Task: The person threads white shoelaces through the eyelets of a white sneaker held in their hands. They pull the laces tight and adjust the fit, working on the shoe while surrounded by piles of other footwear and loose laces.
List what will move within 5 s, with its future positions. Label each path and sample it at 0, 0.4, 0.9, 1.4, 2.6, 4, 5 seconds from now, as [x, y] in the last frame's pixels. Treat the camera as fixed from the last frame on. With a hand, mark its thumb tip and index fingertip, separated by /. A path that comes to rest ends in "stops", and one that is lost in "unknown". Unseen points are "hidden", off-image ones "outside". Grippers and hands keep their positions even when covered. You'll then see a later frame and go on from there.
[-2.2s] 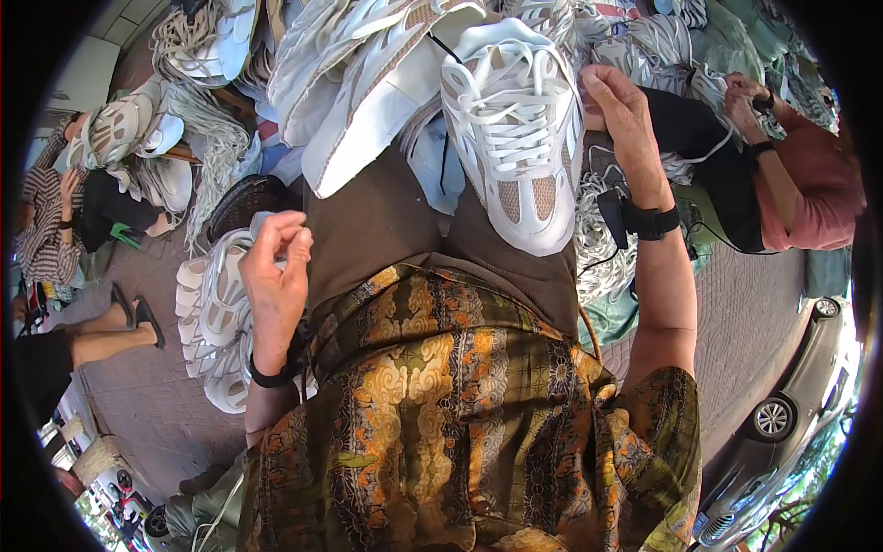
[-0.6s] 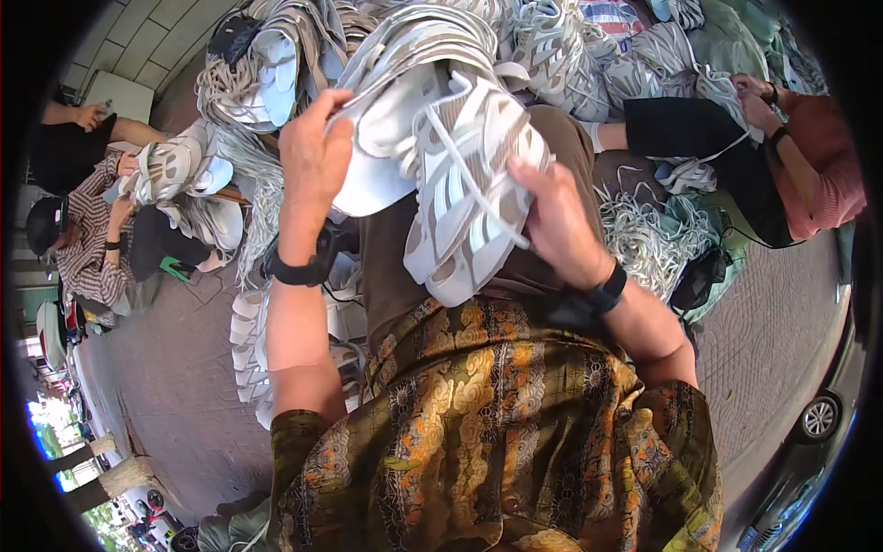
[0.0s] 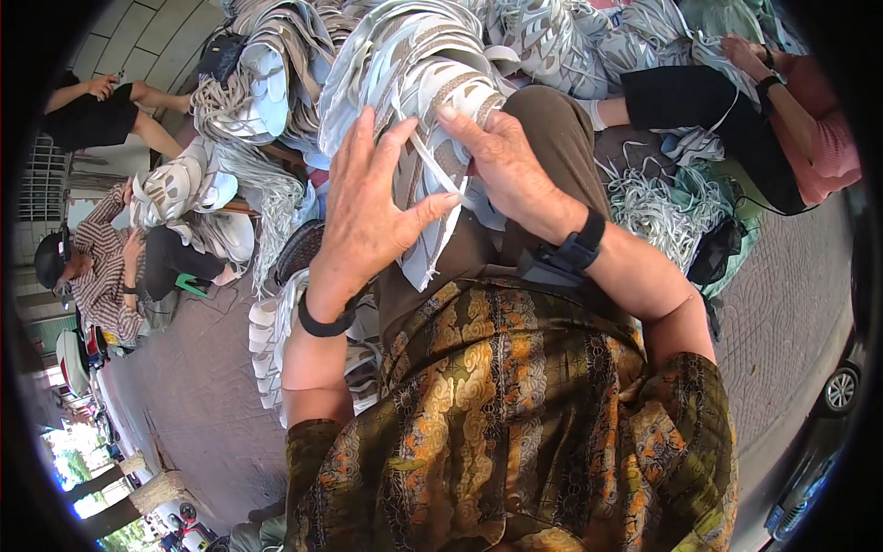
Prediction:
white and tan sneaker upper: [448, 166] [477, 180] [541, 149] [536, 155] stops
bundle of white sneaker uppers: [400, 69] [400, 86] [403, 104] stops
flat white shoelace: hidden hidden hidden hidden hidden [529, 256] [394, 263]
left hand: [442, 195]/[404, 120] [369, 128]/[371, 104] [454, 161]/[459, 129] [506, 158]/[485, 107] [489, 225]/[492, 208] [463, 281]/[480, 246] [124, 325]/[124, 308]
right hand: [448, 110]/[443, 133] [500, 114]/[480, 115] [584, 90]/[568, 89] [578, 64]/[564, 58] [638, 266]/[641, 256] [596, 258]/[599, 248] [616, 236]/[606, 213]

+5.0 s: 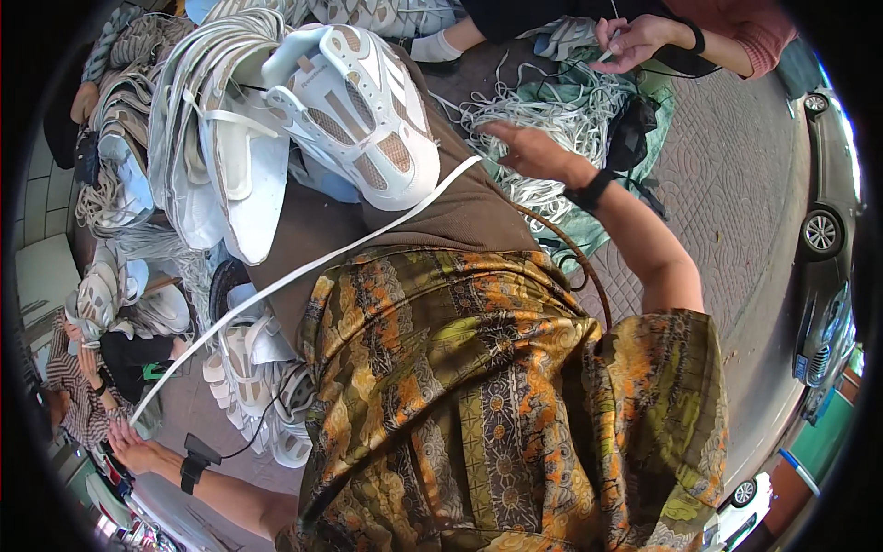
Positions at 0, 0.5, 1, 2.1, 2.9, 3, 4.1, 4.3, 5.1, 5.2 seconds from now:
white and tan sneaker upper: [352, 117] [352, 117] [352, 117] [352, 117] [352, 117] [352, 117] [352, 117] [352, 117] [368, 115] [373, 112]
flat white shoelace: [310, 268] [377, 246] [432, 271] [435, 268] [350, 327] [349, 328] [387, 307] [395, 297] [392, 240] [395, 237]
left hand: [114, 443]/[108, 428] [136, 435]/[130, 427] [134, 441]/[128, 435] [225, 385]/[220, 353] outside outside [338, 503]/[355, 481] [394, 526]/[414, 515] [372, 156]/[334, 140] [383, 159]/[338, 138]
right hand: [504, 155]/[483, 136] [602, 198]/[599, 195] [669, 176]/[662, 167] [615, 30]/[603, 20] [428, 39]/[420, 57] [419, 42]/[412, 58] [419, 78]/[404, 77] [417, 91]/[400, 90] [408, 118]/[398, 117] [412, 116]/[403, 112]

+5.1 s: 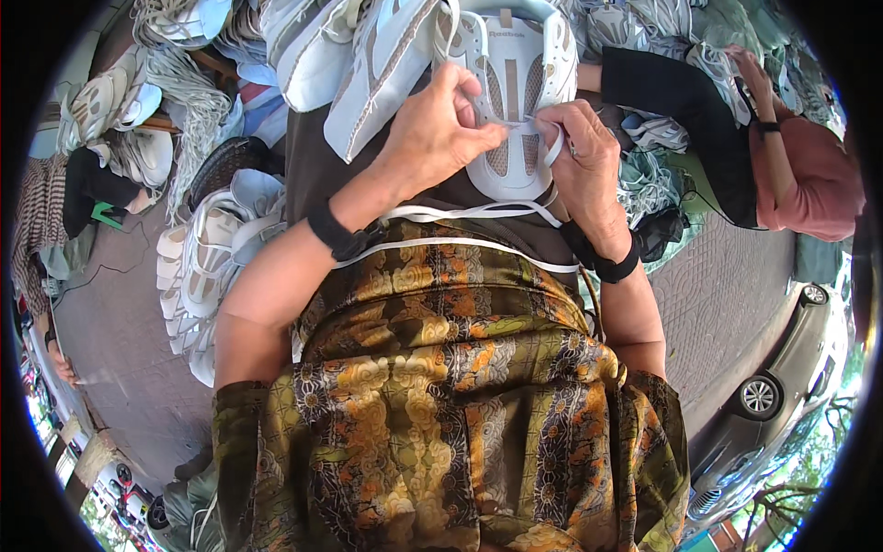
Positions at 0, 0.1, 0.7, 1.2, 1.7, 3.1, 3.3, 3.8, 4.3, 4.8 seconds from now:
white and tan sneaker upper: [510, 97] [513, 97] [518, 99] [517, 95] [514, 96] [510, 93] [511, 91] [506, 97] [502, 100] [438, 94]
flat white shoelace: [469, 215] [469, 214] [482, 214] [484, 214] [486, 213] [488, 207] [489, 207] [492, 205] [438, 129] [480, 101]
left hand: [504, 135]/[472, 97] [507, 143]/[477, 97] [511, 145]/[487, 104] [512, 141]/[492, 103] [513, 141]/[496, 104] [504, 116]/[502, 109] [506, 115]/[501, 104] [493, 116]/[487, 106] [215, 251]/[212, 247] [182, 246]/[181, 246]
right hand: [549, 126]/[545, 120] [550, 126]/[548, 118] [554, 133]/[542, 117] [556, 129]/[545, 112] [555, 125]/[540, 106] [531, 111]/[528, 103] [526, 115]/[527, 105] [542, 96]/[521, 98] [577, 72]/[555, 96] [736, 193]/[731, 179]

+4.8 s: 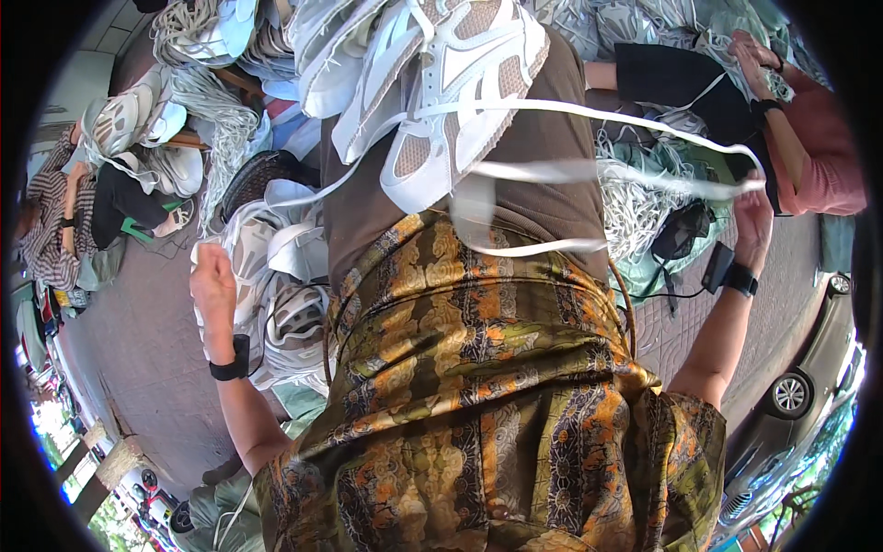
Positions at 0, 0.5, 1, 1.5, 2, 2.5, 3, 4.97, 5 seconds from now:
white and tan sneaker upper: [462, 99] [460, 90] [553, 77] [556, 97] [558, 96] [544, 80] [535, 82] stops
bundle of white sneaker uppers: [356, 62] [356, 62] [356, 62] [436, 41] [443, 34] [382, 5] [391, 30] stops
flat white shoelace: [504, 105] [469, 108] [547, 98] stops
left hand: [218, 251]/[217, 251] [390, 180]/[400, 142] [472, 125]/[472, 82] [492, 113]/[488, 76] [510, 119]/[514, 84] [517, 118]/[510, 62] [492, 107]/[493, 81] [199, 236]/[192, 210] [203, 229]/[194, 200]
right hand: [758, 182]/[752, 169] [580, 113]/[554, 108] [608, 32]/[583, 33] [593, 67]/[573, 62] [618, 60]/[615, 55] outside [584, 1]/outside [589, 88]/[587, 61] [593, 101]/[592, 74]

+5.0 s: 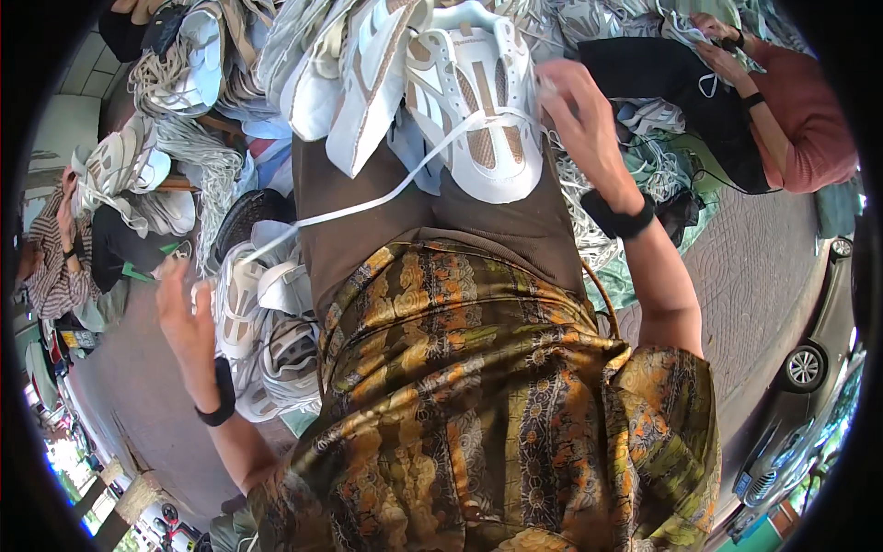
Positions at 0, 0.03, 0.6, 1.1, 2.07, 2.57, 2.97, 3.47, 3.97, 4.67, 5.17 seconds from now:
flat white shoelace: [483, 117] [483, 117] [485, 117] [488, 121] [494, 97] [481, 101] [479, 100] [474, 105] [475, 92] [481, 118] [482, 118]
left hand: [190, 283]/[181, 260] [192, 277]/[181, 252] [387, 216]/[390, 204] [153, 304]/[151, 294] [268, 283]/[260, 255] [326, 233]/[325, 230] [288, 259]/[292, 247] [168, 332]/[168, 330] [151, 377]/[154, 381] [184, 346]/[186, 343] [438, 161]/[453, 151]
right hand: [541, 97]/[536, 69] [547, 109]/[543, 82] [604, 155]/[602, 149] [770, 265]/[772, 257] [779, 388]/[780, 392] [720, 443]/[716, 446] [719, 434]/[717, 437] [754, 378]/[753, 380] [769, 272]/[767, 264] [523, 105]/[516, 103] [520, 107]/[517, 95]

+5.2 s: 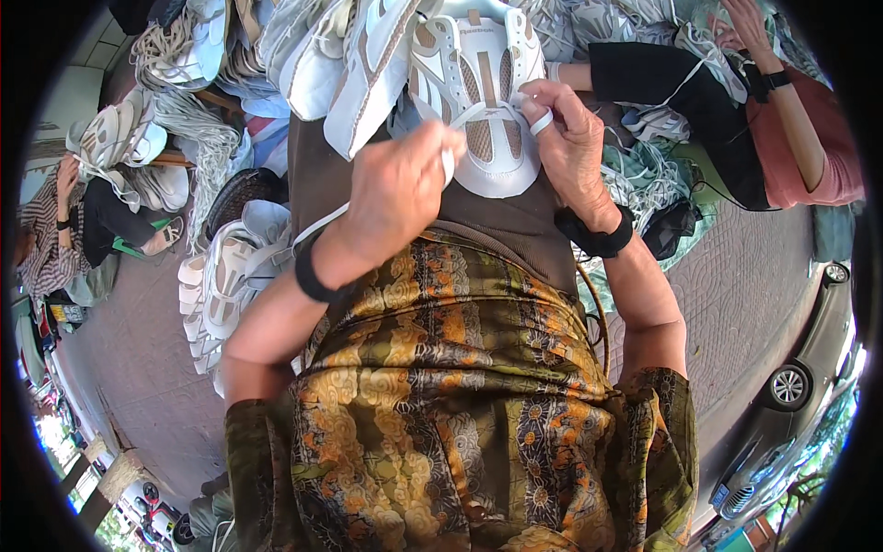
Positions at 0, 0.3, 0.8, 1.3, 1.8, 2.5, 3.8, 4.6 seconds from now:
left hand: [438, 151]/[454, 142] [435, 110]/[451, 101] [430, 113]/[442, 105] [432, 124]/[445, 114] [426, 114]/[442, 105] [424, 111]/[441, 101] [442, 115]/[456, 96] [439, 114]/[461, 81]

